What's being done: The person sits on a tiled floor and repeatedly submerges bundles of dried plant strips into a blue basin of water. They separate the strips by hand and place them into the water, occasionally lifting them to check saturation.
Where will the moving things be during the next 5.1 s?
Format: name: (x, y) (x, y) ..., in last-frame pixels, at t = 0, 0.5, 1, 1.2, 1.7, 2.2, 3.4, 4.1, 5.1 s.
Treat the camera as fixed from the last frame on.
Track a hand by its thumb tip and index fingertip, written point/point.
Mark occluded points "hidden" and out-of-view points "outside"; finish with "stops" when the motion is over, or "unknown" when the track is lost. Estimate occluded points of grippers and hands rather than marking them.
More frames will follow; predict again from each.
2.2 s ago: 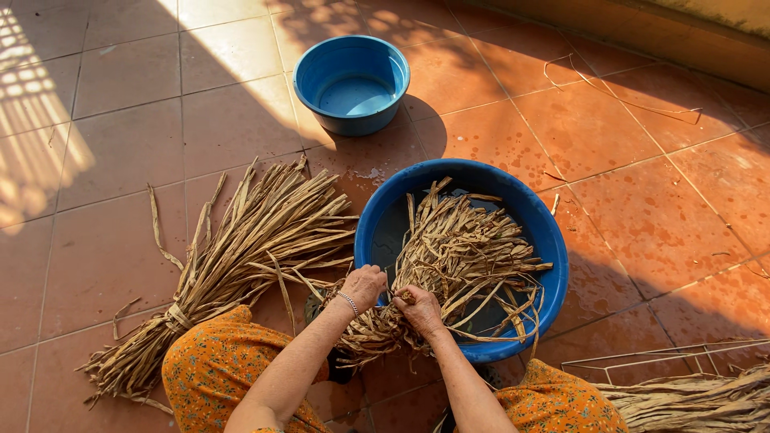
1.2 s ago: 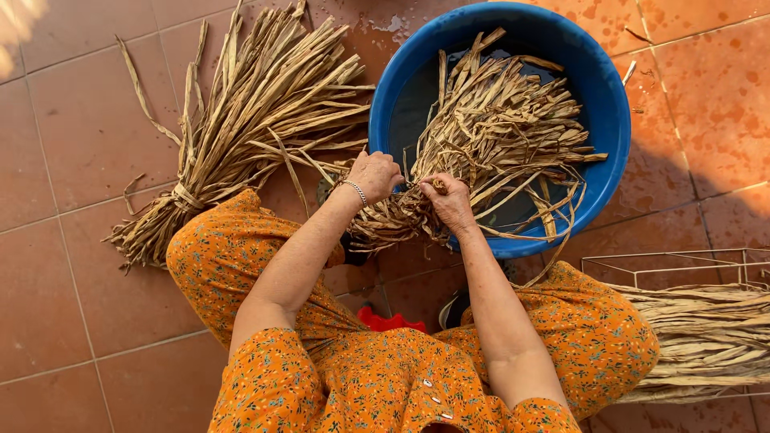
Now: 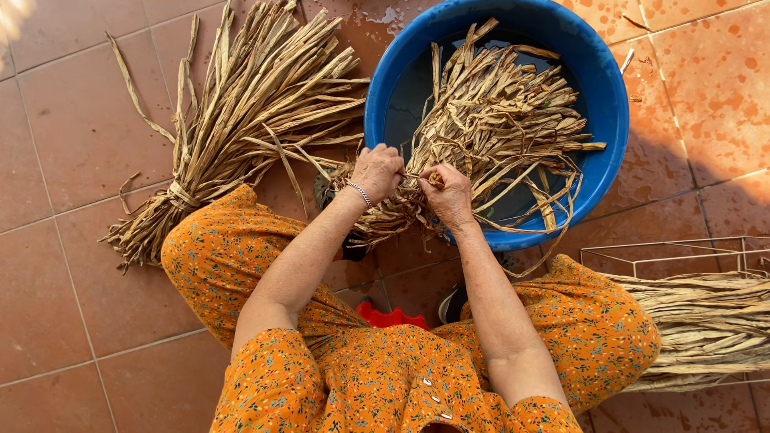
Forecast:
large loose bundle of dried plant strips: (476, 132) (476, 132) (471, 134) (467, 121) (486, 101) (476, 115) (483, 115) (495, 111) (445, 88)
small bunch of long plant strips: (433, 180) (495, 198) (554, 208) (606, 206) (656, 207) (644, 208) (633, 210) (653, 201) (637, 196)
left hand: (397, 176)/(398, 175) (380, 159)/(366, 136) (412, 213)/(433, 173) (403, 158)/(421, 149) (424, 188)/(453, 137) (419, 175)/(438, 151) (415, 154)/(431, 139) (415, 145)/(437, 135) (391, 112)/(386, 77)
right hand: (419, 182)/(424, 178) (487, 175)/(489, 175) (561, 155)/(567, 155) (664, 123)/(654, 130) (712, 143)/(701, 148) (671, 162)/(664, 166) (651, 165)/(643, 167) (727, 158)/(689, 169) outside/(737, 153)

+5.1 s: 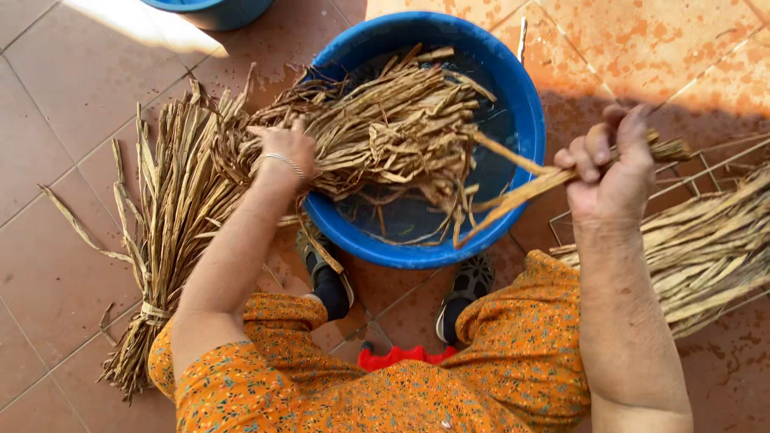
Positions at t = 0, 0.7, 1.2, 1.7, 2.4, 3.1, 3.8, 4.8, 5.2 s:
large loose bundle of dried plant strips: (355, 132) (356, 137) (356, 137) (356, 137) (395, 148) (394, 146) (390, 142) (381, 144) (381, 144)
small bunch of long plant strips: (547, 180) (489, 192) (508, 193) (563, 146) (583, 167) (647, 185) (565, 169) (514, 173) (524, 172)
left hand: (316, 171)/(301, 142) (421, 133)/(425, 129) (494, 145)/(503, 146) (562, 164)/(548, 162) (451, 218)/(448, 221) (342, 195)/(342, 187) (397, 146)/(408, 130) (476, 119)/(483, 124) (533, 127)/(524, 136)
right hand: (650, 106)/(613, 114) (480, 132)/(472, 139) (514, 127)/(491, 127) (633, 72)/(604, 84) (732, 94)/(699, 100) outside (652, 92)/(625, 102) (511, 104)/(499, 101) (557, 90)/(533, 100)

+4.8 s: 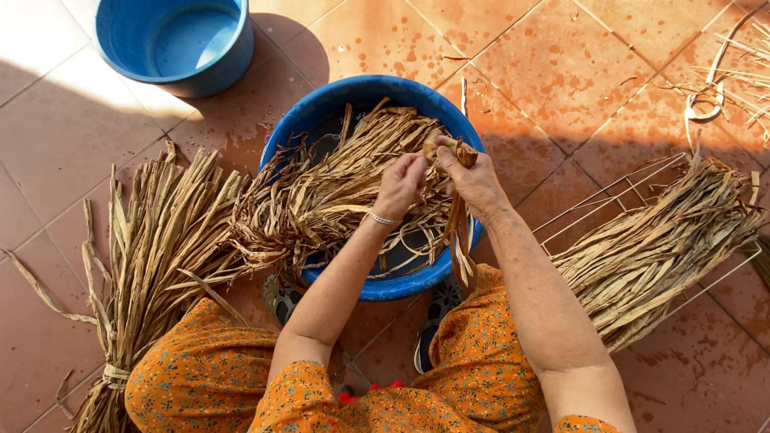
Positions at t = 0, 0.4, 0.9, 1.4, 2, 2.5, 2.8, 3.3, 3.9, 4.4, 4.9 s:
large loose bundle of dried plant strips: (343, 186) (343, 186) (361, 204) (377, 201) (385, 194) (378, 192) (377, 192) (355, 186) (323, 184) (307, 182) (307, 182)
small bunch of long plant strips: (458, 204) (463, 202) (505, 196) (520, 197) (565, 176) (581, 144) (591, 127) (603, 137) (529, 123) (444, 201) (405, 227)
left hand: (422, 162)/(429, 166) (465, 165)/(462, 173) (451, 226)/(446, 233) (384, 259)/(385, 263) (363, 259)/(365, 255) (357, 254)/(359, 250) (376, 280)/(334, 235) (319, 221)/(327, 215) (254, 238)/(256, 224) (342, 242)/(354, 214) (331, 255)/(342, 247)
right hand: (445, 147)/(436, 146) (476, 134)/(459, 143) (581, 130)/(568, 131) (632, 140)/(614, 137) (669, 127)/(649, 129) (638, 117)/(617, 123) (633, 105)/(612, 113) (637, 91)/(615, 99) (631, 78)/(612, 87) (389, 230)/(390, 211) (405, 213)/(407, 224)

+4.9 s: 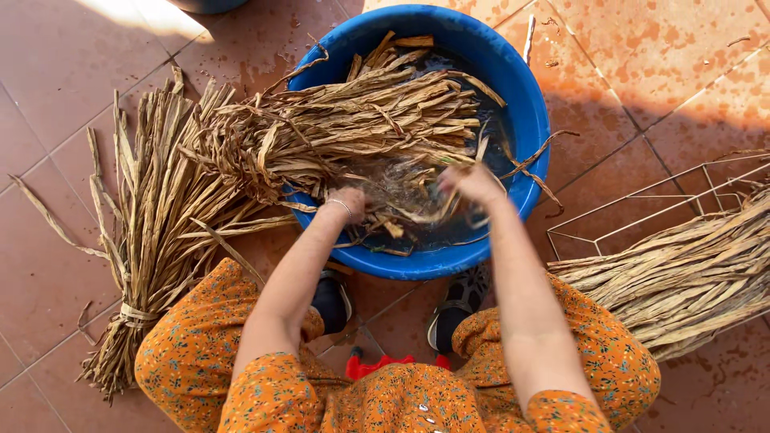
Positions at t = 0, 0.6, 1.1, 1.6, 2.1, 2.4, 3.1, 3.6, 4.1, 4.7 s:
small bunch of long plant strips: (445, 186) (549, 160) (535, 119) (576, 137) (598, 149) (629, 150) (618, 136) (568, 162) (555, 135) (611, 124)
left hand: (360, 209)/(372, 201) (422, 151)/(420, 146) (510, 107)/(515, 114) (544, 169)/(549, 170) (469, 217)/(469, 223) (428, 226)/(427, 229) (392, 175)/(396, 166) (443, 134)/(442, 133) (538, 111)/(536, 99) (598, 138)/(581, 137)
right hand: (448, 171)/(447, 184) (633, 78)/(602, 96) (535, 82)/(514, 84) (686, 53)/(655, 63) (761, 79)/(724, 81) outside outside/(741, 95) (591, 81)/(591, 88) (569, 73)/(552, 72) (682, 63)/(657, 68)

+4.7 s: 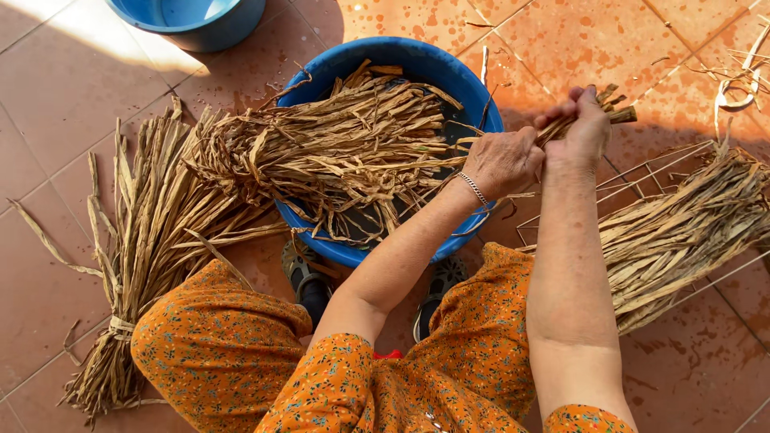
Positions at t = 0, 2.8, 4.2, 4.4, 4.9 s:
small bunch of long plant strips: (547, 135) (603, 174) (473, 152) (470, 147) (513, 138)
left hand: (535, 144)/(523, 145) (371, 223)/(370, 223) (463, 99)/(468, 105) (468, 100)/(472, 112) (499, 155)/(492, 162)
right hand: (598, 85)/(580, 90) (749, 129)/(722, 135) (477, 86)/(465, 82) (483, 82)/(469, 86) (562, 78)/(549, 82)

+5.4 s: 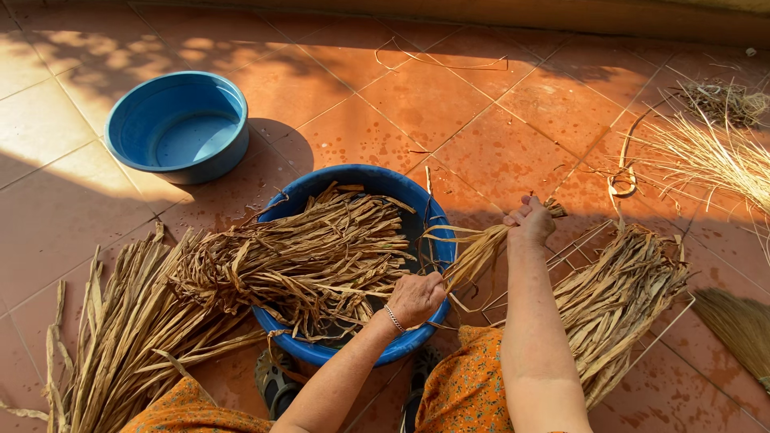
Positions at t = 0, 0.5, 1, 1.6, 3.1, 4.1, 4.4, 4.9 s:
small bunch of long plant strips: (481, 248) (486, 274) (504, 282) (509, 276) (401, 247) (454, 249) (467, 254) (465, 248)
left hand: (437, 283)/(434, 290) (405, 321)/(404, 326) (357, 342)/(356, 343) (318, 326)/(317, 323) (370, 252)/(374, 243) (403, 288)/(401, 291) (373, 315)/(373, 317) (325, 320)/(329, 313)
right hand: (533, 195)/(524, 198) (575, 219)/(564, 220) (621, 251)/(611, 247) (570, 240)/(562, 242) (383, 211)/(382, 207) (521, 192)/(511, 195) (556, 204)/(547, 205) (520, 190)/(509, 198)

